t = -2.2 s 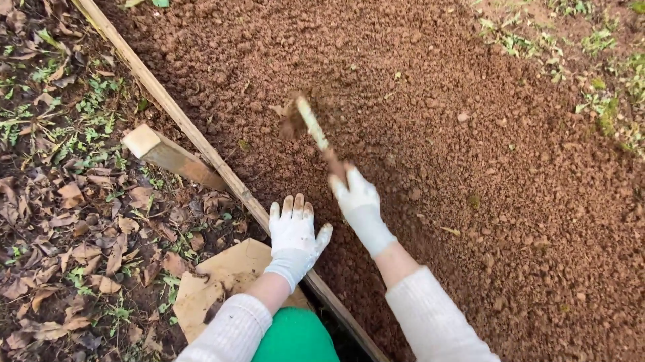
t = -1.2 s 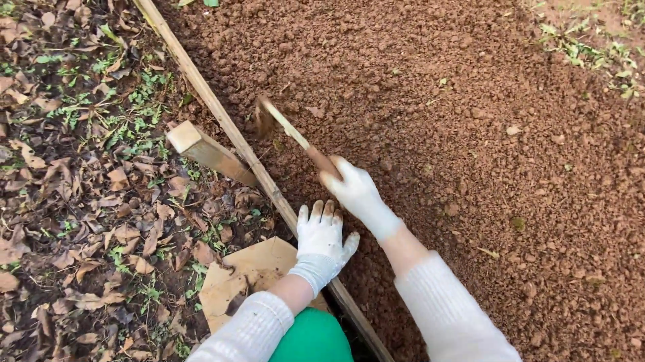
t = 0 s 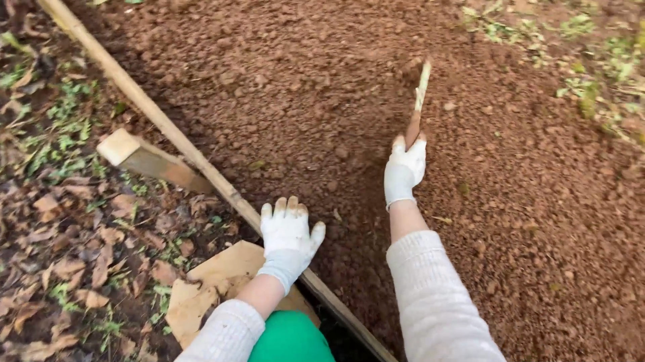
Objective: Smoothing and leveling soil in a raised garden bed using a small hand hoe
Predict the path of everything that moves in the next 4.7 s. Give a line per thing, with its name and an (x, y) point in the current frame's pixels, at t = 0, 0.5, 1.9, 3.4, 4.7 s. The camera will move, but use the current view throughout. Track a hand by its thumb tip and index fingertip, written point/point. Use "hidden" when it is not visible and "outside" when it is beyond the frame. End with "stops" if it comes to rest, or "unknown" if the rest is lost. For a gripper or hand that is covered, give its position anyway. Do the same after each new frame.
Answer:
small hand hoe with wooden handle: (419, 104) (482, 133) (480, 251) (328, 182) (600, 318)
left hand: (322, 225)/(300, 211) (323, 224)/(300, 212) (322, 225)/(300, 216) (321, 225)/(299, 220) (408, 250)/(380, 215)
right hand: (398, 137)/(417, 132) (457, 163)/(475, 160) (479, 305)/(490, 286) (353, 231)/(362, 210) outside/(621, 359)

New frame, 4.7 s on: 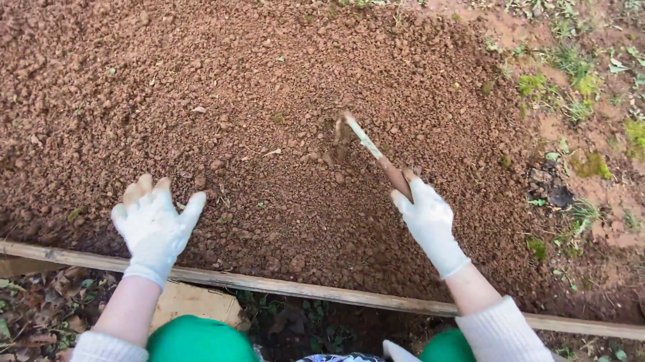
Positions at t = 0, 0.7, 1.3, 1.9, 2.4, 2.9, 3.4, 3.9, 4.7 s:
small hand hoe with wooden handle: (374, 152) (475, 174) (475, 199) (452, 155) (540, 167) (541, 168) (541, 166) (535, 154) (544, 120)
left hand: (202, 198)/(166, 185) (291, 194)/(256, 171) (278, 189)/(241, 171) (304, 190)/(270, 168) (332, 177)/(299, 152) (354, 193)/(324, 164) (338, 184)/(308, 159) (337, 185)/(307, 161) (333, 181)/(303, 157)
right hand: (393, 191)/(404, 170) (463, 212)/(481, 203) (479, 236)/(492, 225) (461, 193)/(469, 182) (504, 198)/(514, 200) (515, 187)/(518, 197) (514, 180)/(511, 192) (509, 169)/(504, 174) (518, 137)/(514, 146)

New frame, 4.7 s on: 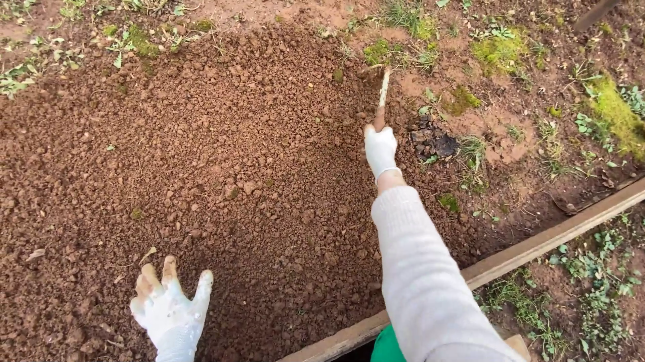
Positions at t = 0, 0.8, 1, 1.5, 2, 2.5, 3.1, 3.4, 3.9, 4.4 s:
small hand hoe with wooden handle: (382, 102) (365, 102) (369, 83) (364, 88) (365, 101) (386, 116) (388, 99) (371, 96) (399, 91) (390, 82)
right hand: (369, 127)/(373, 135) (363, 129)/(367, 131) (357, 113)/(363, 115) (355, 119)/(363, 121) (359, 135)/(368, 136) (386, 146)/(391, 148) (375, 128)/(381, 131) (366, 130)/(371, 133) (382, 120)/(385, 123) (372, 111)/(374, 114)

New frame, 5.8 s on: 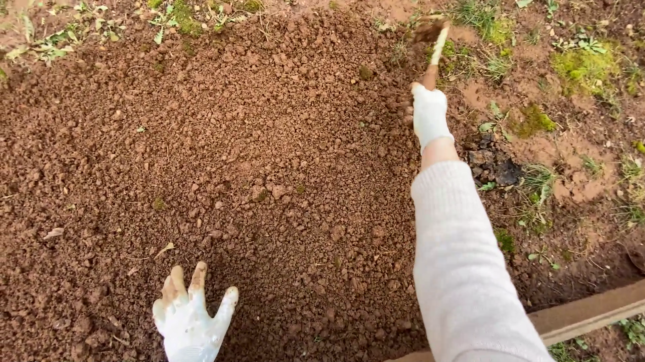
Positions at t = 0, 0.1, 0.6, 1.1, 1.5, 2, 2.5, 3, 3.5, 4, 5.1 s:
small hand hoe with wooden handle: (435, 58) (410, 66) (394, 55) (386, 37) (366, 56) (341, 51) (339, 64) (358, 73) (362, 85) (400, 126) (453, 165)
right hand: (408, 91)/(408, 93) (386, 99)/(387, 99) (378, 87)/(390, 76) (370, 72)/(374, 74) (366, 94)/(371, 95) (338, 93)/(343, 87) (310, 89)/(312, 87) (339, 107)/(338, 111) (345, 93)/(336, 92) (371, 154)/(373, 164) (425, 201)/(428, 199)

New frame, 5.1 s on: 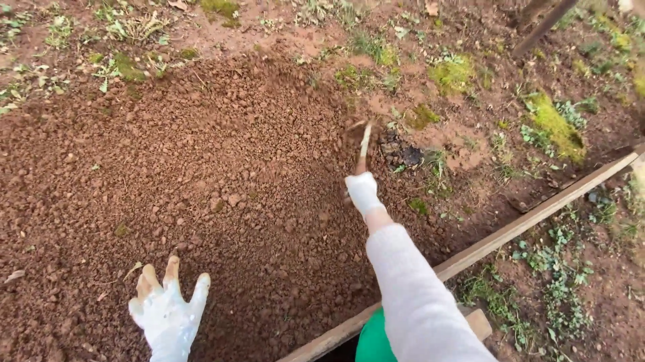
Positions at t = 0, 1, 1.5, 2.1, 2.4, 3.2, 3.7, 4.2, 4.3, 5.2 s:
small hand hoe with wooden handle: (364, 151) (368, 143) (366, 149) (333, 185) (328, 184) (250, 249) (309, 217) (361, 238) (363, 238) (376, 224)
left hand: (206, 276)/(173, 259) (207, 275)/(175, 258) (204, 275)/(171, 257) (280, 347)/(266, 297) outside/(293, 343) (270, 273)/(272, 274) (315, 259)/(302, 252) (350, 275)/(342, 258) (353, 272)/(343, 257) (369, 254)/(356, 248)
right hand: (350, 181)/(353, 180) (354, 168)/(356, 169) (357, 185)/(369, 190) (334, 223)/(348, 219) (327, 224)/(339, 222) (268, 324)/(285, 298) (436, 291)/(459, 307) (466, 279)/(467, 303) (469, 278)/(470, 302) (446, 284)/(447, 284)

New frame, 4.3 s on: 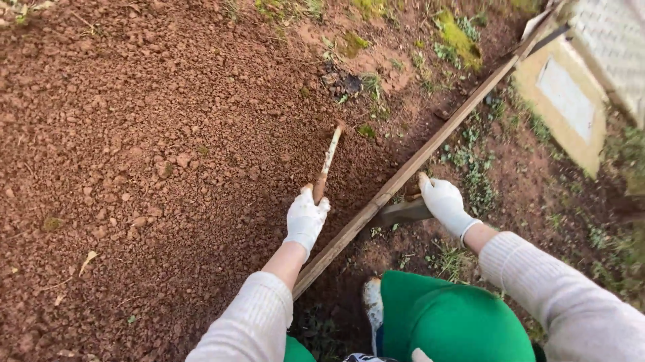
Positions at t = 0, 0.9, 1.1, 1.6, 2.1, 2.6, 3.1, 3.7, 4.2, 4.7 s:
small hand hoe with wooden handle: (326, 166) (337, 149) (361, 135) (376, 131) (390, 116) (395, 131) (404, 140) (400, 157) (403, 156) (418, 143)
left hand: (325, 197)/(311, 188) (337, 177)/(323, 177) (360, 158)/(344, 160) (375, 142)/(356, 155) (396, 118)/(368, 143) (393, 139)/(373, 152) (401, 146)/(380, 157) (397, 165)/(376, 171) (391, 168)/(385, 169) (414, 150)/(392, 160)
right hand: (421, 175)/(423, 195) (404, 185)/(404, 185) (395, 181)/(394, 193) (407, 186)/(409, 199) (407, 191)/(404, 202) stops

